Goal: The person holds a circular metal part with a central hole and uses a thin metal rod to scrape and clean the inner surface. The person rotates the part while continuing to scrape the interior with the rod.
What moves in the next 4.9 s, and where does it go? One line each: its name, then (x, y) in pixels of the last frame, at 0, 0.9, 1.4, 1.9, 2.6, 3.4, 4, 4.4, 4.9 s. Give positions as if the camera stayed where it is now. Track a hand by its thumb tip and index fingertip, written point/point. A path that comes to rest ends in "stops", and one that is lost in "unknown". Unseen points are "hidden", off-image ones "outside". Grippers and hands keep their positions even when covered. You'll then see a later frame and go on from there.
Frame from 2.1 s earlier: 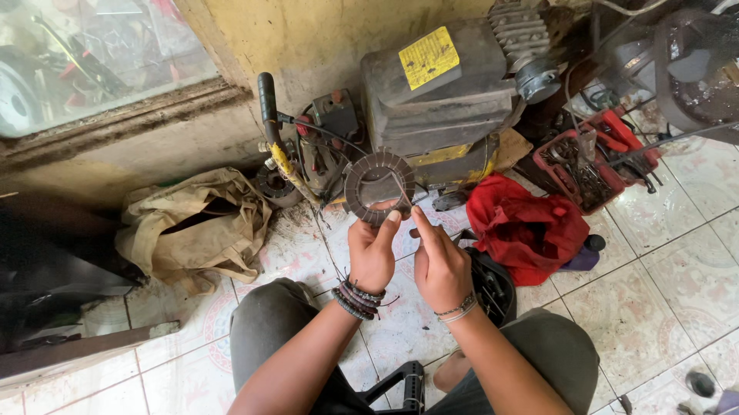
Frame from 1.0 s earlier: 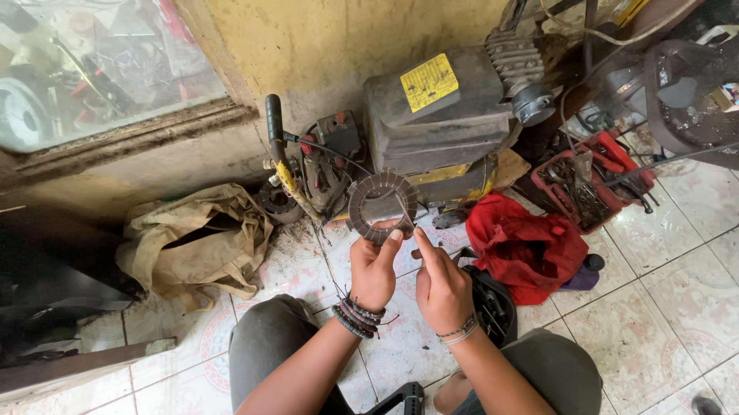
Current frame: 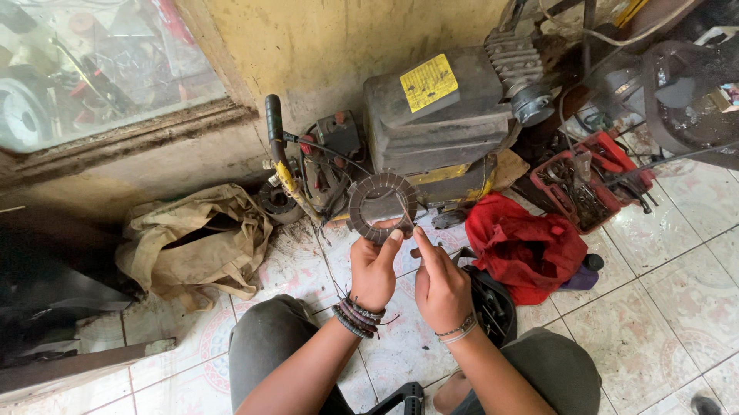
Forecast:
grooved metal ring (clutch plate): (382, 207) (389, 211) (385, 208) (384, 208) (369, 194) (376, 199) (369, 197) stops
thin metal rod (file): (412, 222) (414, 220) (414, 222) (413, 221) (430, 222) (415, 224) (408, 224) stops
left hand: (398, 230)/(406, 221) (407, 234)/(415, 224) (402, 231)/(411, 223) (400, 231)/(409, 223) (387, 219)/(394, 208) (393, 224)/(402, 214) (386, 221)/(393, 211) stops
right hand: (427, 254)/(414, 226) (430, 250)/(417, 222) (429, 253)/(415, 226) (429, 251)/(417, 224) (443, 255)/(437, 230) (431, 258)/(421, 229) (428, 259)/(411, 230) stops

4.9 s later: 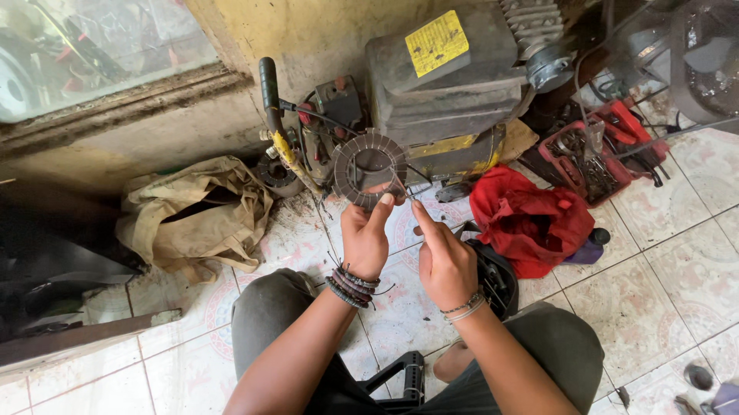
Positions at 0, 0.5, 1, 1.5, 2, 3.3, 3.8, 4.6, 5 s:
grooved metal ring (clutch plate): (369, 171) (366, 168) (367, 168) (366, 169) (366, 169) (369, 174) (370, 173) (379, 180) (381, 180)

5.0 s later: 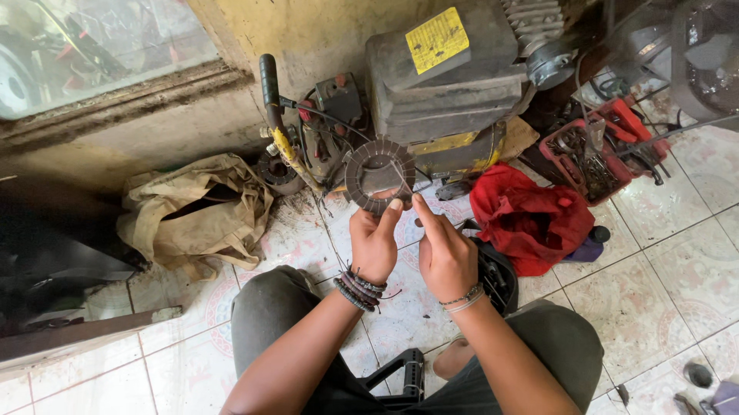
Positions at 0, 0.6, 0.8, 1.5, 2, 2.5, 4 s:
thin metal rod (file): (410, 190) (412, 188) (410, 190) (411, 196) (410, 191) (412, 197) (443, 194)
right hand: (434, 225)/(415, 197) (435, 222)/(417, 194) (433, 226)/(416, 199) (433, 230)/(414, 202) (432, 227)/(414, 199) (434, 232)/(416, 205) (451, 225)/(450, 193)

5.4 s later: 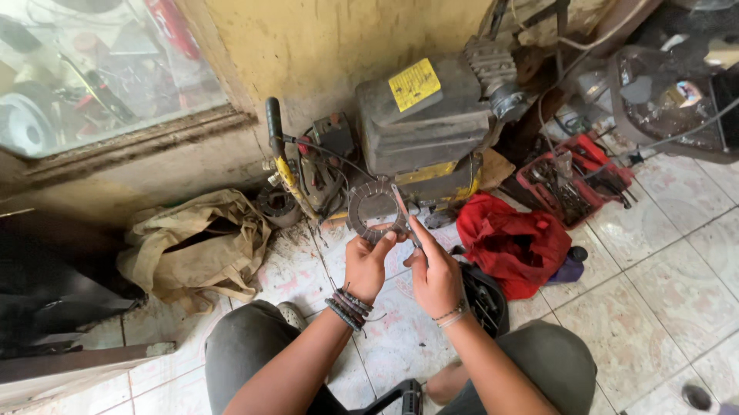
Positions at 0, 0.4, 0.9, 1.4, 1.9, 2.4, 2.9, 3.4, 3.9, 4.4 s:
grooved metal ring (clutch plate): (379, 212) (377, 214) (372, 207) (371, 210) (363, 206) stops
thin metal rod (file): (406, 214) (404, 222) (400, 222) stops
left hand: (395, 233)/(401, 224) (396, 235)/(403, 228) (390, 229)/(395, 222) stops
right hand: (424, 251)/(414, 220) (424, 255)/(413, 227) (424, 259)/(409, 230) (422, 254)/(403, 228) stops

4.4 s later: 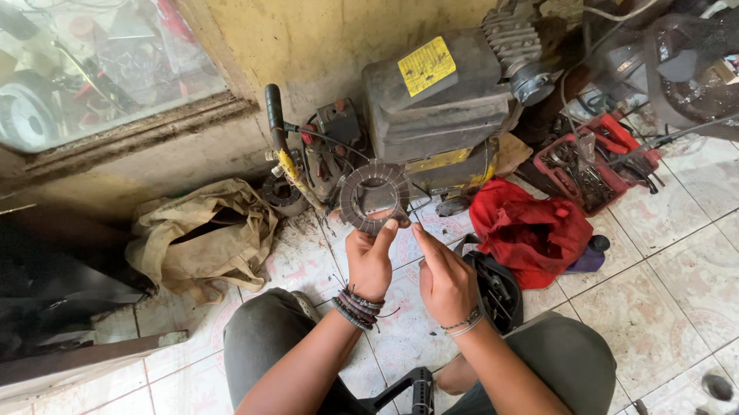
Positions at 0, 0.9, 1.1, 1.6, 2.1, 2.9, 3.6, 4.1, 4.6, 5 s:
thin metal rod (file): (409, 219) (408, 216) (409, 214) (408, 215) (407, 215) (404, 206) (406, 207) stops
right hand: (428, 248)/(410, 223) (429, 246)/(410, 222) (428, 244)/(410, 219) (428, 244)/(409, 219) (426, 244)/(408, 221) (423, 233)/(406, 210) (425, 232)/(405, 211) stops

